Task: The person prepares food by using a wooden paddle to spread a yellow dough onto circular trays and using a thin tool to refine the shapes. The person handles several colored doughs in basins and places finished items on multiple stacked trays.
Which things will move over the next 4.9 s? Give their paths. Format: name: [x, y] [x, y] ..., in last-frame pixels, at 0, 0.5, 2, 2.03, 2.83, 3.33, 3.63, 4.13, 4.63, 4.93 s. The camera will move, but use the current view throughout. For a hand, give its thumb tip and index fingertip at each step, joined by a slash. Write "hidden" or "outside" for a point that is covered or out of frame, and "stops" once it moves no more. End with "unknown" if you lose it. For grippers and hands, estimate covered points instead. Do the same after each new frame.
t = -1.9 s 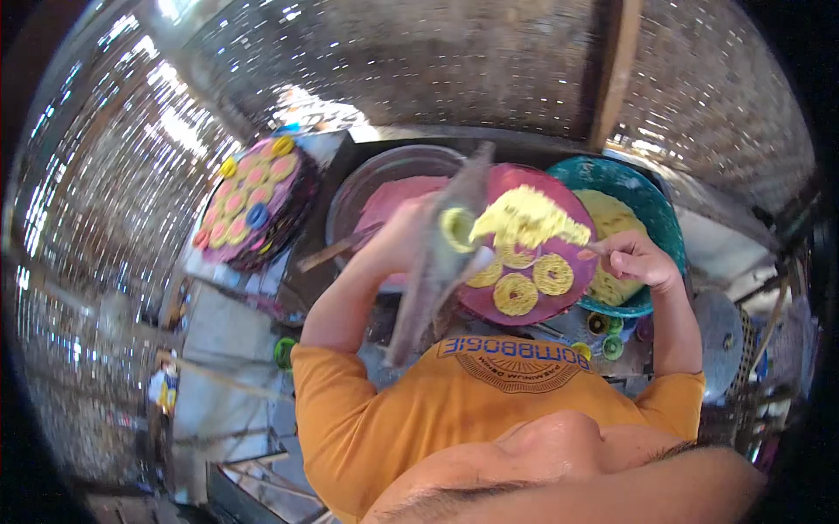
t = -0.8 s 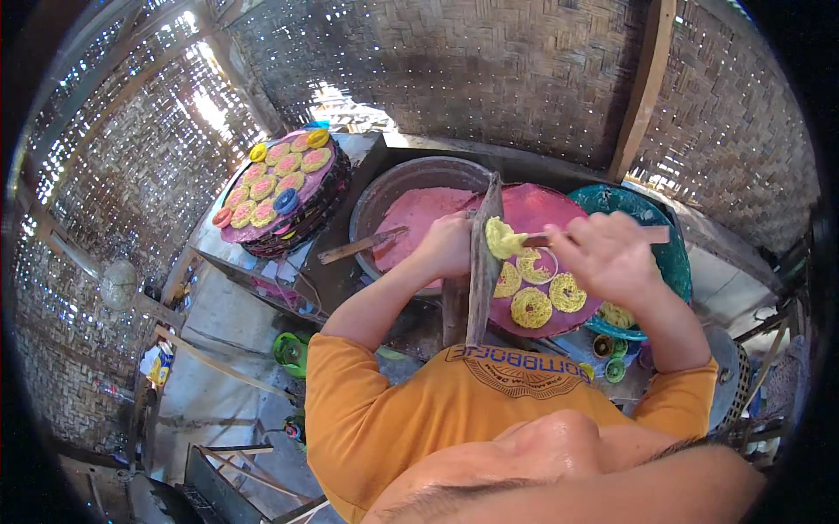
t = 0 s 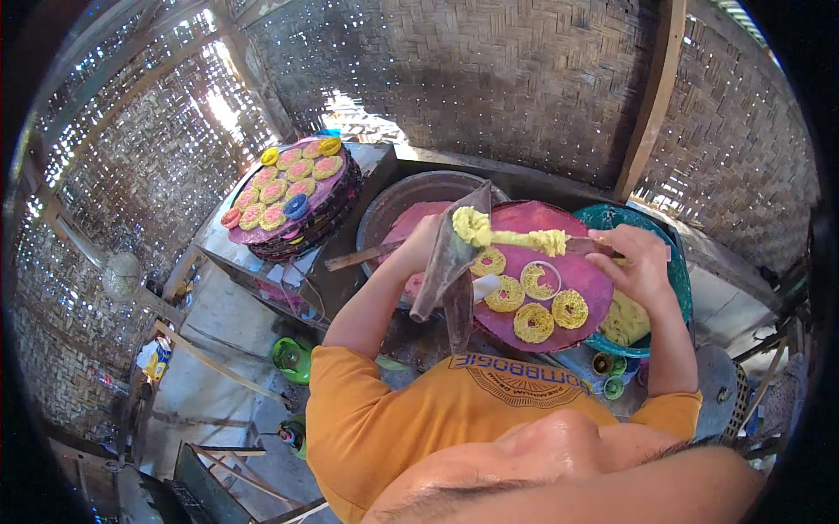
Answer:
wooden press handle with metal cylinder: [456, 244] [491, 260] [420, 198] [418, 197] [484, 261] [509, 253] [518, 258] [522, 259] [526, 254] [576, 263]
wooden press handle with white plunger: [460, 299] [460, 305] [498, 270] [497, 268] [579, 247] [575, 232] [557, 247] [547, 230] [599, 220] [623, 236]
wooden spatula for yellow dough: [587, 245] [581, 247] [677, 297] [677, 303] hidden hidden hidden hidden hidden hidden
left hand: [469, 249]/[469, 230] [487, 267]/[483, 245] [466, 214]/[460, 192] [464, 213]/[460, 192] [500, 293]/[508, 244] [513, 275]/[516, 252] [518, 284]/[520, 258] [530, 278]/[530, 254] [489, 206]/[548, 104] [564, 198]/[584, 146]
right hand: [594, 259]/[599, 237] [552, 261]/[558, 250] [676, 302]/[685, 299] [665, 298]/[671, 293] [604, 239]/[565, 243] [557, 290]/[589, 219] [544, 310]/[567, 246] [543, 296]/[563, 223] [652, 301]/[563, 305] [674, 290]/[602, 297]

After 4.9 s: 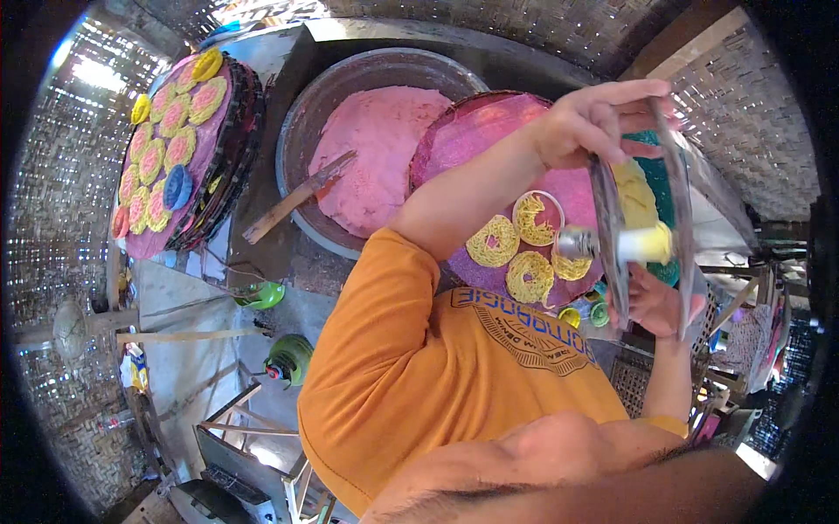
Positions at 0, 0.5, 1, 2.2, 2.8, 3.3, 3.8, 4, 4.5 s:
wooden press handle with metal cylinder: [608, 241] [556, 194] [577, 216] [326, 217] [339, 219] [340, 222] [344, 220] stops
wooden press handle with white plunger: [679, 229] [600, 181] [611, 207] [271, 233] [285, 224] [291, 228] [296, 225] stops
white plastic ring mold: [537, 217] [537, 217] [537, 217] [537, 217] [537, 217] [537, 217] [537, 217] [539, 210] [512, 164]
left hand: [620, 160]/[661, 81] [498, 56]/[536, 72] [522, 84]/[546, 103] [396, 192]/[393, 166] [390, 197]/[388, 171] [383, 199]/[381, 173] [370, 195]/[368, 170] stops
right hand: [707, 302]/[620, 262] [642, 231]/[597, 218] [646, 260]/[608, 248] [554, 306]/[567, 299] [556, 300]/[561, 300] [634, 232]/[637, 226] [564, 208]/[569, 210] [566, 200]/[571, 203] [540, 158]/[547, 161]

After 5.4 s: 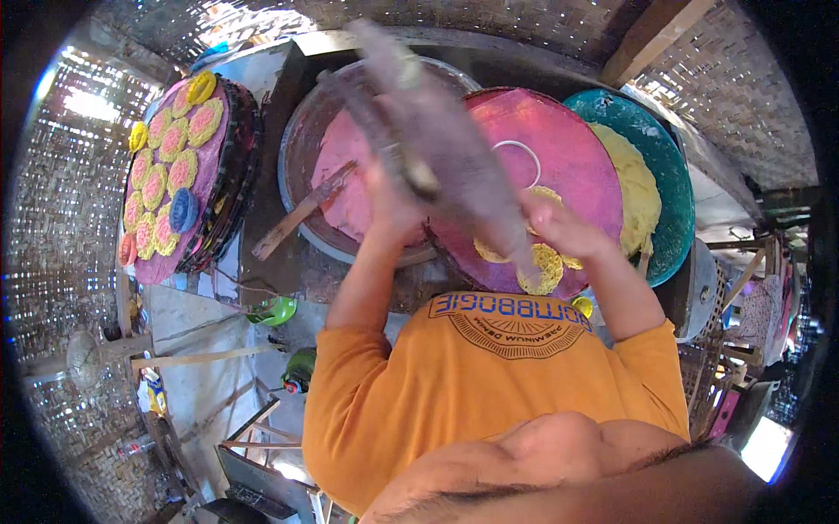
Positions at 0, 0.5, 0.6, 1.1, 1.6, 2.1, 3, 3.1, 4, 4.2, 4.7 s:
wooden press handle with metal cylinder: [400, 160] [528, 160] [522, 175] [549, 161] [525, 137] [539, 162] [403, 180] [388, 190] [357, 197] [356, 195] [342, 204]
wooden press handle with white plunger: [446, 144] [602, 144] [593, 153] [580, 138] [549, 117] [558, 146] [373, 167] [354, 177] [323, 195] [322, 191] [309, 207]
white plastic ring mold: [515, 165] [515, 165] [515, 165] [515, 165] [515, 165] [515, 165] [515, 165] [515, 165] [511, 163] [487, 131] [467, 138]
left hand: [442, 175]/[423, 139] [480, 71]/[530, 33] [451, 4]/outside [446, 44]/[490, 36] [416, 28]/[455, 25] [440, 51]/[473, 60] [386, 144]/[391, 133] [377, 157]/[382, 147] [358, 167]/[361, 158] [357, 167]/[360, 158] [346, 180]/[349, 171]
right hand: [531, 202]/[497, 183] [637, 210]/[556, 195] [638, 198]/[554, 207] [617, 156]/[582, 181] [586, 144]/[565, 159] [597, 174]/[587, 192] [541, 160]/[547, 163] [539, 161]/[545, 164] [540, 157]/[545, 159] [519, 130]/[525, 132] [495, 128]/[500, 128]

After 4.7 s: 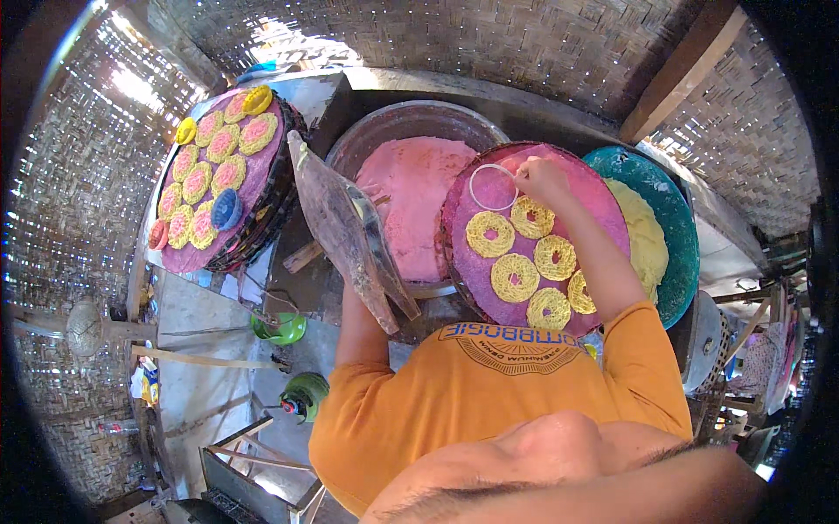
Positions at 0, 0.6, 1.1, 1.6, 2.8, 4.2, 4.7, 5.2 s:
wooden press handle with metal cylinder: [372, 233] [427, 182] [503, 171] [502, 176] [497, 129] [351, 249] [344, 264] [349, 267]
wooden press handle with white plunger: [341, 231] [450, 165] [526, 155] [511, 160] [509, 118] [335, 233] [319, 250] [321, 249]
white plastic ring mold: [493, 186] [495, 188] [495, 188] [495, 188] [495, 188] [496, 184] [574, 188] [621, 261]
left hand: [379, 211]/[382, 203] [434, 184]/[424, 163] [407, 76]/[462, 67] [401, 94]/[446, 86] [422, 95]/[453, 85] [365, 211]/[355, 201] [339, 218]/[332, 206] [349, 219]/[346, 205]
right hand: [518, 179]/[523, 179] [503, 204]/[479, 208] [564, 168]/[533, 193] [552, 174]/[545, 204] [538, 152]/[534, 147] [515, 179]/[524, 179] [588, 191]/[592, 192] [623, 255]/[625, 258]

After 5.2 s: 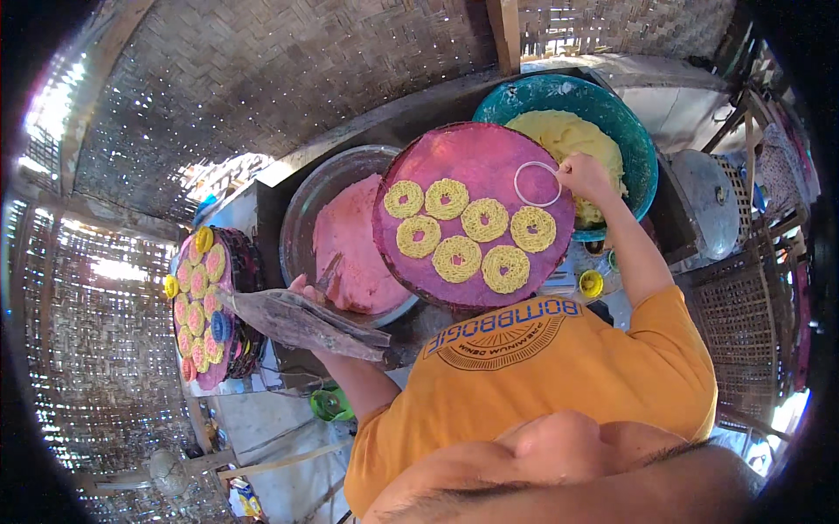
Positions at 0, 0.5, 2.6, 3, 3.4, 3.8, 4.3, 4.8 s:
wooden press handle with metal cylinder: [328, 325] [326, 346] [357, 338] [378, 273] [527, 209] [394, 258] [290, 380] [264, 376]
wooden press handle with white plunger: [299, 322] [298, 347] [333, 342] [383, 248] [598, 282] [682, 178] [364, 263] [317, 304]
wooden spatula for yellow dough: hidden [616, 234] [616, 234] [616, 234] [616, 234] [616, 234] [616, 234] [646, 202]
white plastic ring mold: [537, 183] [487, 260] stops
left hand: [306, 289]/[300, 281] [298, 306]/[295, 296] [342, 320]/[336, 304] [406, 267]/[377, 249] [495, 236]/[493, 223] [439, 252]/[422, 197] [263, 360]/[271, 320] [248, 372]/[251, 335]
right hand: [561, 174]/[567, 175] [558, 157]/[563, 166] [551, 199]/[544, 197] [538, 167]/[537, 127] [559, 264]/[560, 241] [759, 163]/[767, 149] [595, 181]/[597, 157] [639, 201]/[645, 197]

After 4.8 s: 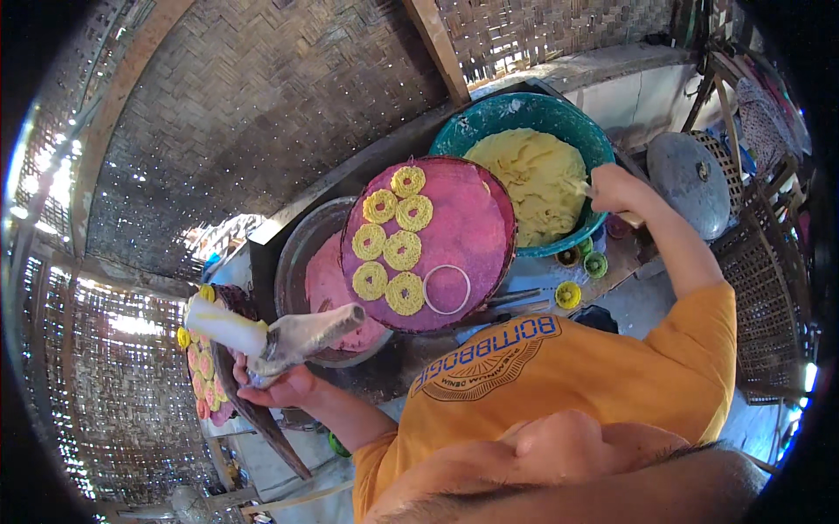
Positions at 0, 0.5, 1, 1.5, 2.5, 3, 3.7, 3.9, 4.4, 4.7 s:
wooden press handle with metal cylinder: [252, 400] [249, 403] [248, 420] [245, 432] [377, 305] [365, 301] [347, 304] [340, 302] [376, 290] [376, 301]
wooden press handle with white plunger: [291, 341] [294, 340] [289, 360] [315, 378] [397, 347] [385, 352] [393, 342] [388, 341] [387, 347] [390, 349]
wooden spatula for yellow dough: [606, 200] [608, 162] [573, 187] [568, 160] [421, 272] [406, 237] [409, 213] [426, 236] [417, 235] [422, 251]
left hand: [239, 397]/[239, 367] [243, 408]/[243, 383] [242, 417]/[235, 397] [251, 413]/[238, 399] [381, 297]/[371, 282] [369, 295]/[354, 281] [359, 293]/[349, 268] [355, 294]/[346, 270] [377, 295]/[360, 287] [373, 294]/[364, 282]
right hand: [600, 201]/[606, 196] [599, 161]/[601, 162] [570, 188]/[572, 189] [578, 165]/[582, 165] [405, 284]/[374, 296] [430, 234]/[401, 235] [436, 211]/[417, 191] [442, 232]/[430, 212] [413, 259]/[419, 239] [403, 272]/[389, 275]

